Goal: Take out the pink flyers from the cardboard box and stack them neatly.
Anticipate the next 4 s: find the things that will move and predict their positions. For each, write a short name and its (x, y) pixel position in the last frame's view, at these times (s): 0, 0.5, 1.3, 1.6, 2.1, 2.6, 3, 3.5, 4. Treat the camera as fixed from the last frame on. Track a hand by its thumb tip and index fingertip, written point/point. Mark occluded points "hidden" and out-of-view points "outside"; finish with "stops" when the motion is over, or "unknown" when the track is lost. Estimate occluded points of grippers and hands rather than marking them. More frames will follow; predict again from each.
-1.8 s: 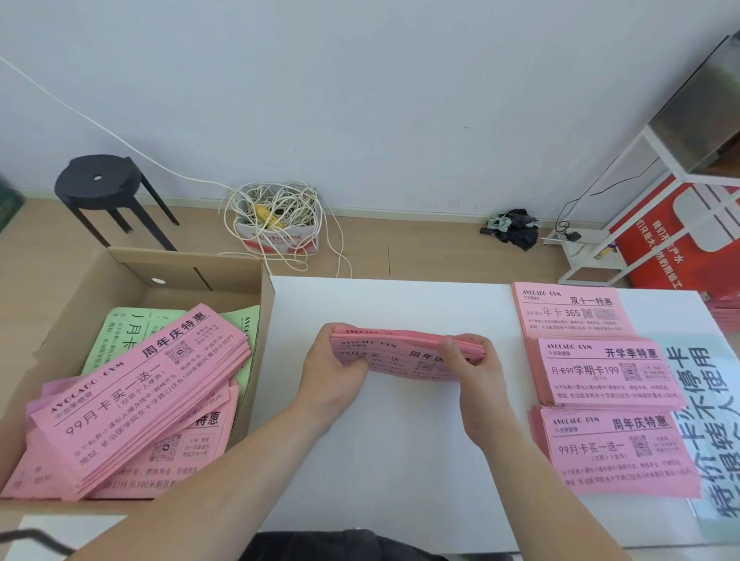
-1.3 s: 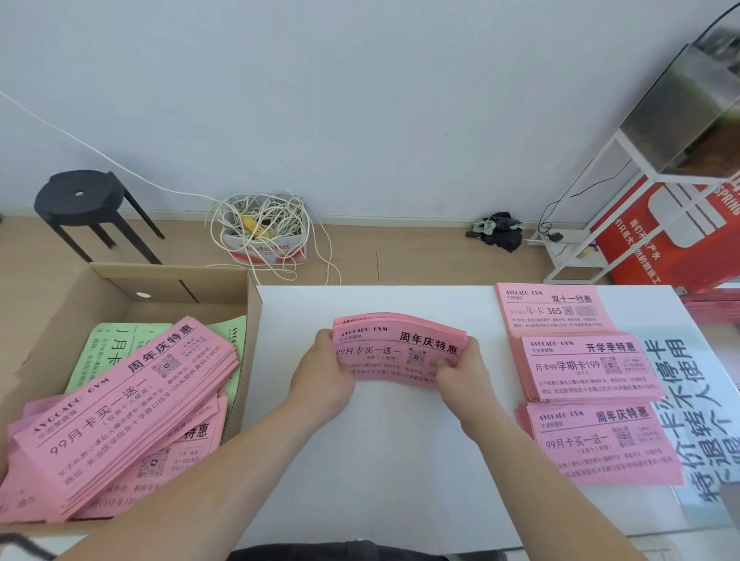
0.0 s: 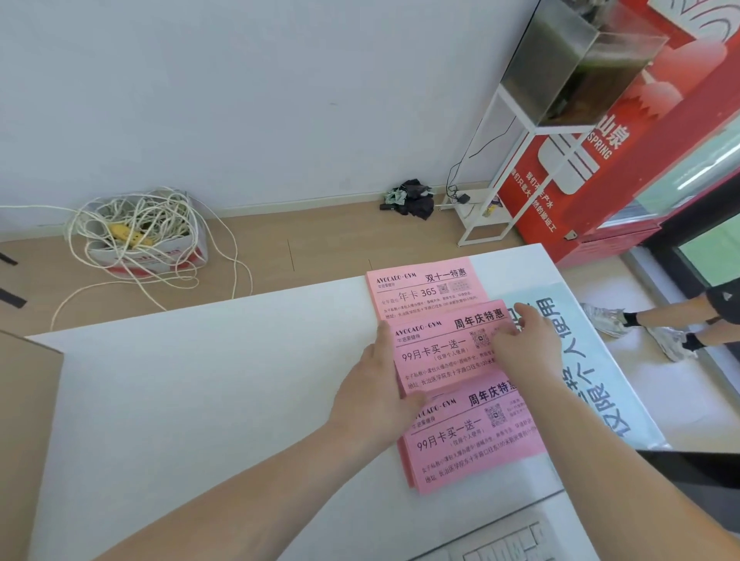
left hand: (430, 392)/(402, 323) (427, 389)/(405, 328) (298, 401)/(298, 375) outside outside outside outside outside outside
right hand: (507, 329)/(516, 304) (513, 335)/(509, 311) (328, 342)/(316, 332) (19, 416)/outside outside outside outside outside outside

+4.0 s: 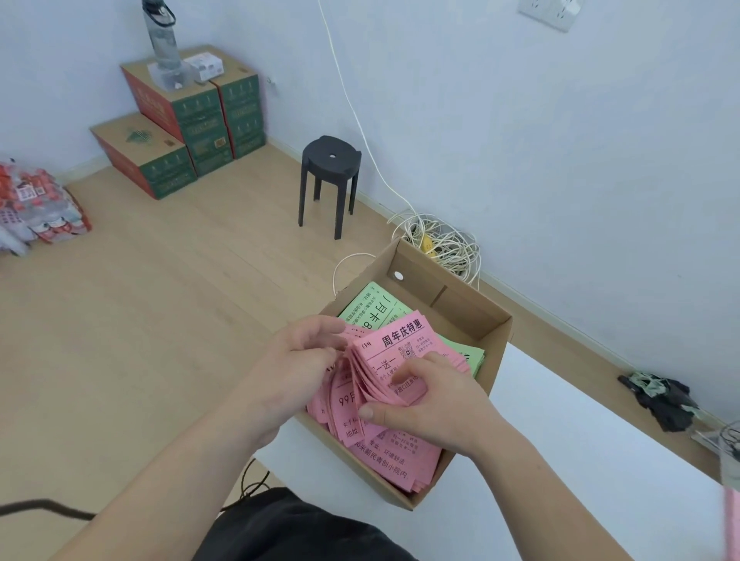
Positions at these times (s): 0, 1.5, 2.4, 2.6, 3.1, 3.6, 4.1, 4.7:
bundle of pink flyers: (395, 362) (395, 366) (402, 364) (395, 358) (502, 374) (567, 487) (556, 473) (564, 472)
left hand: (325, 352)/(349, 326) (330, 364)/(360, 337) (387, 347)/(403, 363) (387, 364)/(390, 349) (483, 377)/(514, 365) (558, 499)/(559, 483) (541, 482)/(550, 462) (593, 472)/(555, 438)
right hand: (362, 407)/(393, 384) (382, 377)/(398, 382) (396, 370)/(404, 399) (354, 431)/(349, 401) (583, 427)/(583, 387) (651, 553)/(663, 535) (632, 538)/(642, 523) (709, 529)/(637, 508)

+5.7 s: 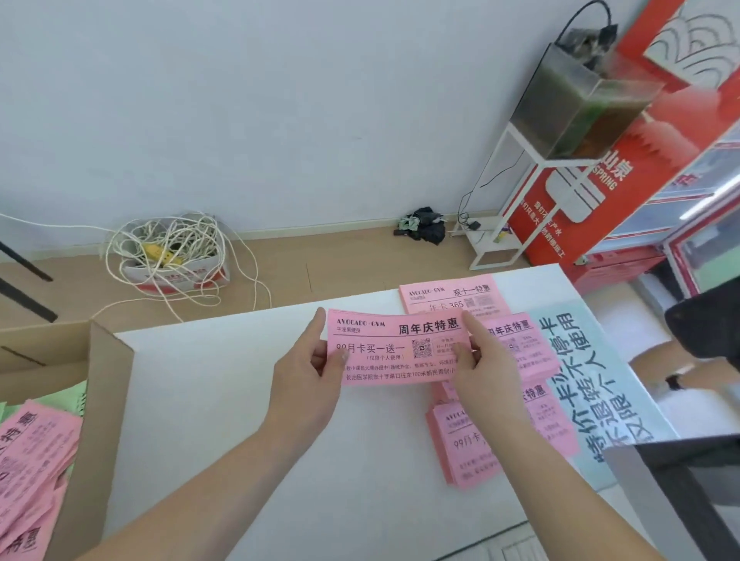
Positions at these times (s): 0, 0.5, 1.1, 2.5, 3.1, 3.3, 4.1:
bundle of pink flyers: (399, 348) (489, 351) (475, 355) stops
left hand: (342, 350)/(324, 302) (463, 350)/(437, 309) (483, 403)/(446, 326) (470, 395)/(454, 309) (474, 372)/(434, 319) (472, 386)/(438, 371) (464, 393)/(444, 365)
right hand: (460, 344)/(466, 310) (552, 339)/(549, 303) (490, 382)/(515, 312) (511, 387)/(484, 309) (492, 347)/(520, 286) (523, 326)/(535, 334) (528, 350)/(534, 338)

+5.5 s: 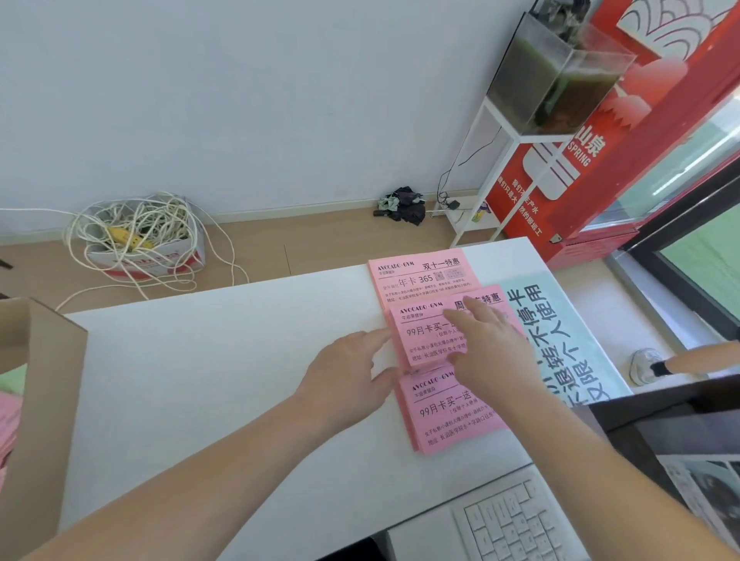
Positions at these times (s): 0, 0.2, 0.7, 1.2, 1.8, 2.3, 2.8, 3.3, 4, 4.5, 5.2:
bundle of pink flyers: (445, 329) (464, 317) stops
bundle of pink flyers: (8, 422) (8, 422) (8, 422) outside outside outside outside outside outside outside outside
left hand: (398, 363)/(395, 327) (315, 373)/(316, 344) outside outside outside outside outside outside outside outside outside
right hand: (454, 349)/(445, 301) (343, 340)/(344, 315) outside outside outside outside outside outside outside outside outside

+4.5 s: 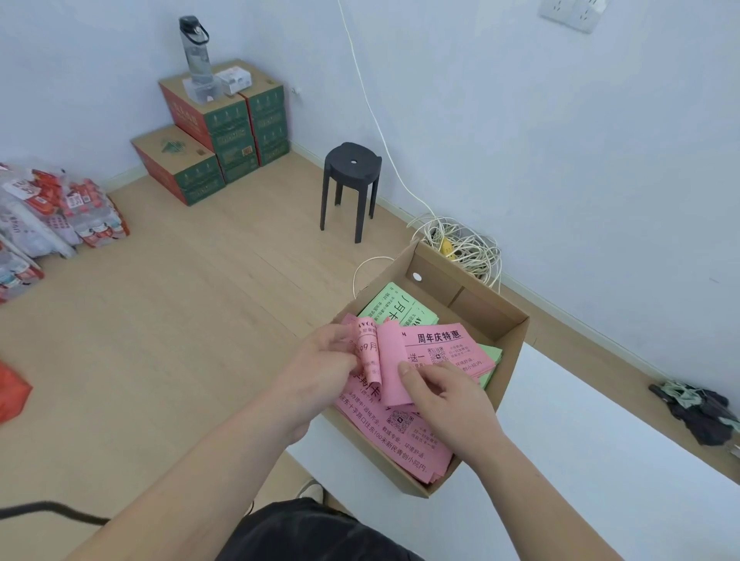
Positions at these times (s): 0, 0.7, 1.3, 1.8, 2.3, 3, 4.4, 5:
bundle of pink flyers: (410, 360) (416, 361) (430, 336) (574, 385) (667, 504) (627, 506) (622, 500) (615, 493)
left hand: (352, 363)/(365, 332) (394, 358)/(411, 363) (375, 318)/(399, 293) (540, 339)/(596, 318) (591, 473)/(595, 457) (556, 471)/(573, 462) (542, 448)/(552, 429) (538, 448)/(549, 439)
right hand: (405, 362)/(411, 396) (438, 346)/(403, 380) (453, 345)/(452, 316) (595, 427)/(572, 370) (699, 552)/(723, 553) outside/(689, 543) (666, 542)/(685, 534) (677, 546)/(684, 524)

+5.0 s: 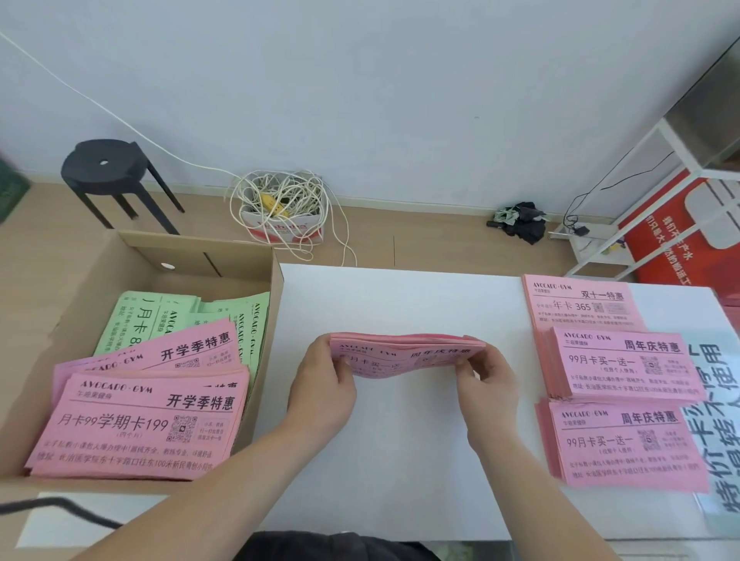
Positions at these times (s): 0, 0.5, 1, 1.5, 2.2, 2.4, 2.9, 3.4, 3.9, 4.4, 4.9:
bundle of pink flyers: (405, 353) (449, 341) (647, 344) (669, 356) (662, 361) (661, 360) (661, 360) (672, 361) (671, 361) (667, 369) (629, 390)
left hand: (339, 357)/(346, 343) (367, 335)/(372, 335) (547, 343)/(550, 346) (607, 360)/(569, 331) (592, 398)/(602, 318) (594, 399)/(600, 317) (594, 404)/(561, 379) (598, 393)/(574, 342) (588, 386)/(577, 341) (587, 389)/(576, 346) (315, 335)/(323, 323)
right hand: (464, 358)/(461, 339) (510, 352)/(498, 341) (698, 360)/(704, 324) (694, 371)/(714, 342) (649, 407)/(679, 335) (647, 406)/(681, 335) (649, 409)/(680, 328) (643, 404)/(673, 333) (634, 399)/(652, 339) (629, 395)/(652, 317) (338, 312)/(338, 298)

